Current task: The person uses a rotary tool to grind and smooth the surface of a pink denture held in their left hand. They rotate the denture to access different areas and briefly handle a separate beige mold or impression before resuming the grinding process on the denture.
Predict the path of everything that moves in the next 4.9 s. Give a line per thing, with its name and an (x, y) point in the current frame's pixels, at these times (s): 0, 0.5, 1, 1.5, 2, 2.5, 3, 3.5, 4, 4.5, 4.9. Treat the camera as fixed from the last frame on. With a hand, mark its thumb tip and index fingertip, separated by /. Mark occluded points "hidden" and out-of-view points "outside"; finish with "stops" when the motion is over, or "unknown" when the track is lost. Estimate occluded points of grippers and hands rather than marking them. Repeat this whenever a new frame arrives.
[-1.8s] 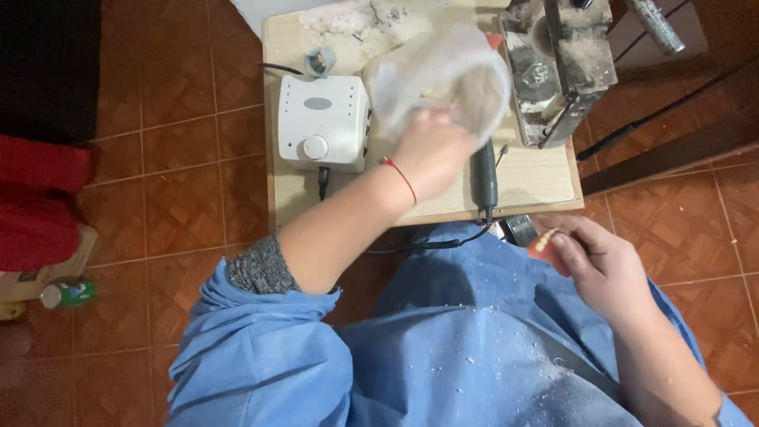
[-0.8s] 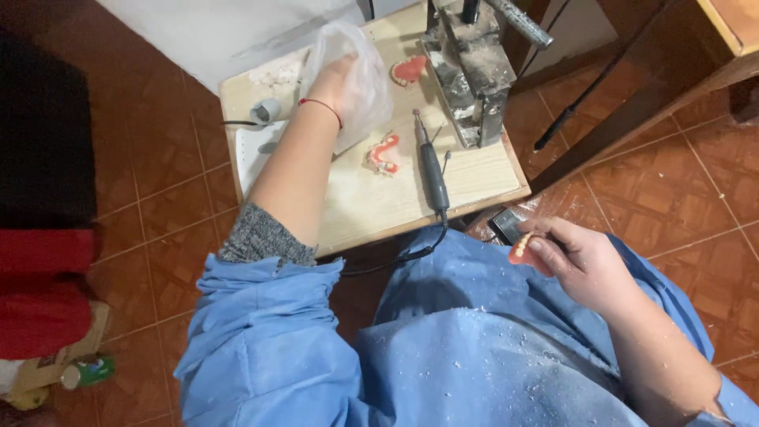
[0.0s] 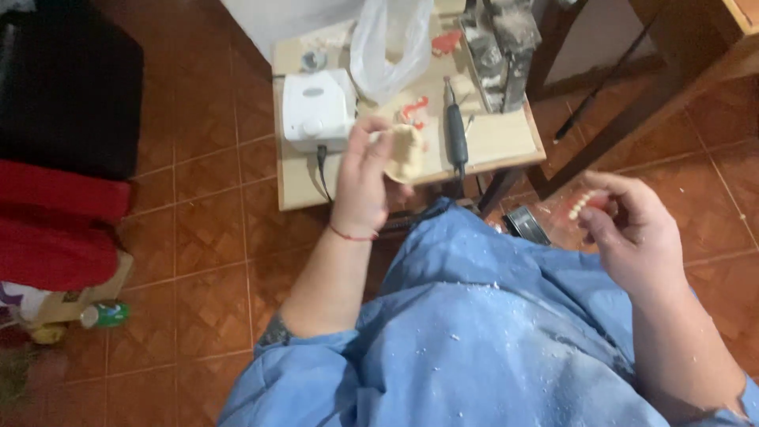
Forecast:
pink upper denture: (589, 206) (559, 276) (564, 301) (567, 312) (568, 297) (557, 315) (556, 326) (571, 300) (580, 305) (582, 320) (576, 325)
beige plaster dental mold: (403, 153) (517, 235) (568, 277) (580, 292) (574, 284) (563, 300) (565, 313) (569, 283) (573, 287) (576, 306) (581, 315)
left hand: (388, 135)/(387, 125) (499, 259)/(504, 199) (578, 359)/(567, 272) (560, 351)/(562, 285) (541, 307)/(563, 261) (544, 334)/(557, 278) (551, 349)/(565, 293) (541, 311)/(552, 273) (548, 314)/(559, 281) (560, 341)/(562, 296) (565, 343)/(566, 300)
right hand: (582, 215)/(585, 186) (570, 268)/(586, 257) (566, 300)/(606, 293) (575, 311)/(623, 312) (562, 315)/(608, 280) (576, 340)/(583, 285) (576, 353)/(588, 304) (560, 317)/(582, 270) (572, 310)/(585, 271) (567, 313)/(581, 277) (570, 311)/(589, 283)

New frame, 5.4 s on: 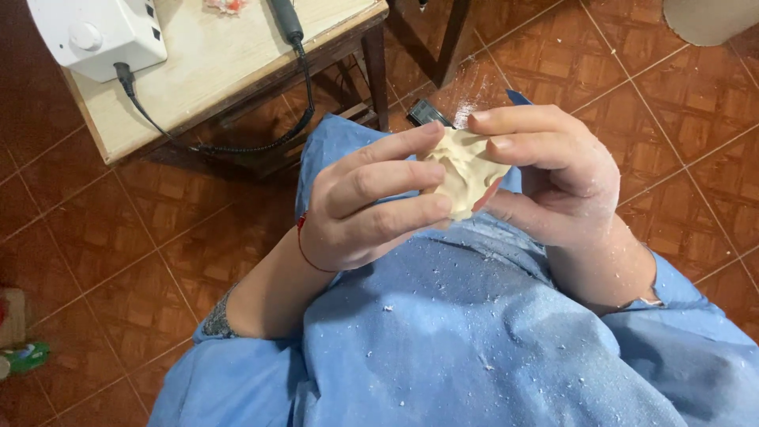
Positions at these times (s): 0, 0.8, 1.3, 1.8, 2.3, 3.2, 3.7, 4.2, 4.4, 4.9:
pink upper denture: (485, 197) (447, 208) (496, 197) (498, 188) (460, 204) (475, 154) (475, 148) (465, 141) (450, 145) (430, 130)
beige plaster dental mold: (465, 170) (458, 172) (441, 176) (418, 177) (421, 178) (385, 160) (403, 165) (375, 161) (364, 149) (361, 22)
left hand: (456, 225)/(452, 204) (468, 214)/(456, 171) (460, 213)/(445, 163) (458, 213)/(442, 160) (455, 205)/(440, 163) (442, 194)/(418, 127) (449, 218)/(415, 115) (457, 212)/(411, 101) (444, 180)/(418, 100) (430, 151)/(425, 82)
right hand: (470, 201)/(494, 150) (489, 201)/(509, 159) (482, 202)/(509, 155) (482, 194)/(516, 143) (482, 194)/(520, 135) (472, 193)/(461, 157) (501, 184)/(468, 169) (473, 176)/(453, 161) (450, 180)/(443, 131) (470, 90)/(413, 103)

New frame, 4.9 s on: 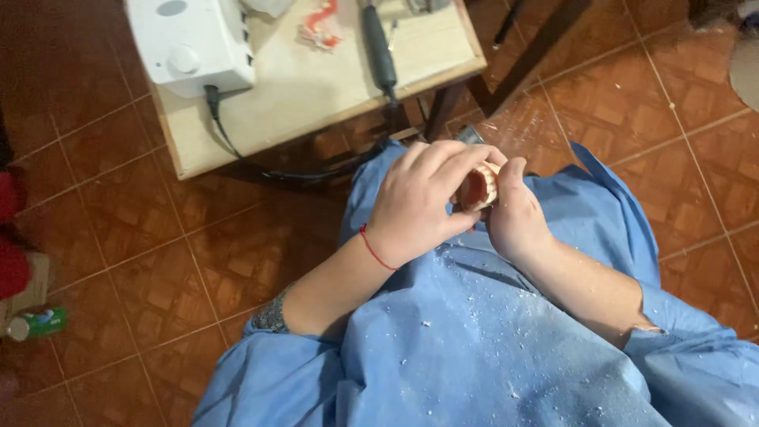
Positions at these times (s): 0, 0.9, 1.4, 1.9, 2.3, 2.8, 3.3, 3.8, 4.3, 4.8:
pink upper denture: (479, 186) (306, 122) (307, 127) (301, 128) (299, 86) (370, 181) (379, 212) (378, 215) (375, 211) (373, 207)
beige plaster dental mold: (492, 174) (242, 41) (246, 62) (278, 73) stops
gray corded rotary handpiece: (377, 45) (377, 45) (377, 45) (422, 42) (504, 142) (458, 159) (483, 165) (486, 158) (480, 160) (477, 160)
left hand: (478, 206)/(485, 150) (311, 164)/(311, 93) (324, 162)/(305, 106) (293, 145)/(285, 110) (314, 121)/(293, 81) (364, 226)/(390, 164) (405, 257)/(385, 186) (407, 258)/(376, 189) (406, 253)/(372, 185) (408, 247)/(371, 179)
right hand: (523, 155)/(462, 153) (362, 88)/(358, 83) (368, 67)/(374, 56) (422, 68)/(433, 18) (501, 121)/(495, 121) (446, 177)/(452, 146) (401, 192)/(472, 170) (399, 187)/(470, 172) (390, 187)/(465, 172) (388, 178)/(461, 172)

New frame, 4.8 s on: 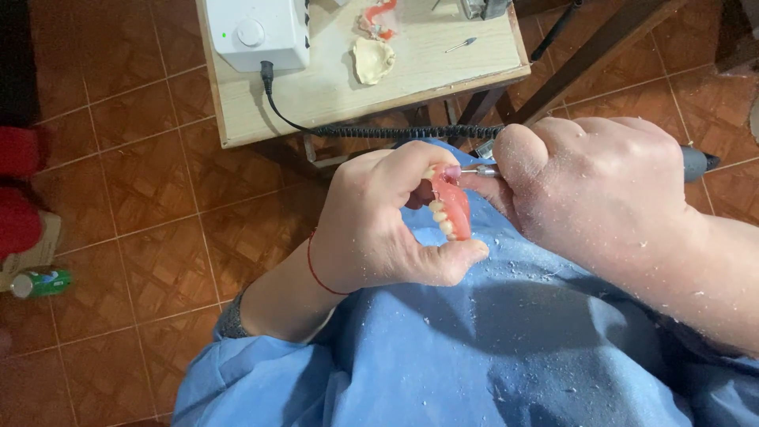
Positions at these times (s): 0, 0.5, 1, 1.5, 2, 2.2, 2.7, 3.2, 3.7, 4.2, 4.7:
pink upper denture: (449, 204) (446, 203) (445, 204) (449, 195) (447, 196) (451, 194) (451, 191) (448, 187) stops
gray corded rotary handpiece: (587, 166) (578, 164) (581, 162) (590, 150) (588, 150) (595, 149) (598, 154) (597, 159) (600, 167) (603, 166) (617, 161)
left hand: (480, 246)/(452, 175) (477, 246)/(446, 178) (477, 247)/(447, 182) (483, 238)/(443, 171) (486, 238)/(444, 170) (486, 234)/(449, 163) (484, 227)/(449, 163) (480, 223)/(445, 161) (479, 220)/(442, 157) (476, 223)/(443, 159) (475, 225)/(446, 162)
right hand: (462, 177)/(541, 178) (462, 169)/(541, 175) (465, 167)/(545, 173) (468, 161)/(545, 162) (479, 154)/(548, 163) (479, 161)/(544, 161) (481, 166)/(541, 164) (477, 158)/(532, 159) (476, 155)/(527, 160) (475, 157)/(521, 159) (478, 162)/(527, 158)

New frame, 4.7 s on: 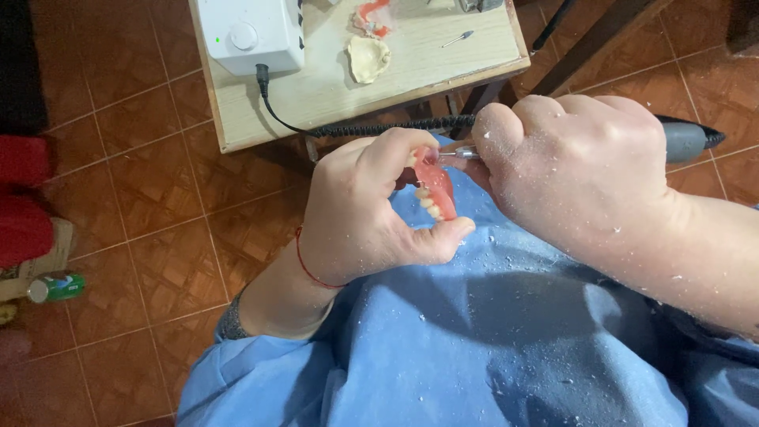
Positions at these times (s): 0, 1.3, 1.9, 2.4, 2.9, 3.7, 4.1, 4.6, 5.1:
pink upper denture: (433, 185) (430, 191) (432, 187) (436, 186) (419, 173) (428, 181) (439, 183) (436, 182) (434, 180)
gray corded rotary handpiece: (579, 146) (585, 141) (579, 149) (582, 146) (567, 120) (574, 164) (584, 143) (576, 146) (575, 153)
left hand: (466, 219)/(434, 156) (458, 230)/(436, 159) (462, 219)/(435, 153) (466, 217)/(437, 149) (415, 217)/(440, 125) (422, 222)/(455, 147) (451, 225)/(453, 165) (448, 221)/(448, 161) (442, 216)/(446, 161)
right hand: (468, 156)/(516, 150) (463, 162)/(521, 148) (470, 161)/(518, 151) (474, 151)/(519, 151) (495, 130)/(545, 101) (475, 181)/(527, 158) (464, 178)/(535, 154) (462, 174)/(523, 156) (460, 174)/(521, 159)

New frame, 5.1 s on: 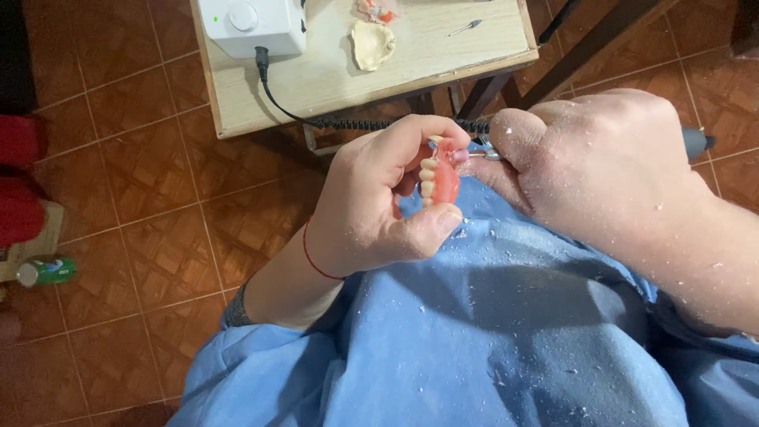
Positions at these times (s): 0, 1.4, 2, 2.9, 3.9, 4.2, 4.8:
gray corded rotary handpiece: (586, 148) (572, 148) (570, 153) (570, 139) (587, 157) (582, 159) (590, 164)
left hand: (448, 210)/(453, 154) (408, 191)/(463, 142) (416, 182)/(476, 145) (429, 191)/(473, 144) (472, 228)/(462, 130) (477, 224)/(465, 128) (463, 218)/(459, 128)
right hand: (466, 168)/(530, 153) (469, 187)/(536, 154) (468, 193)/(534, 157) (468, 187)/(529, 142) (481, 177)/(539, 152) (480, 169)/(536, 152) (486, 174)/(537, 157)

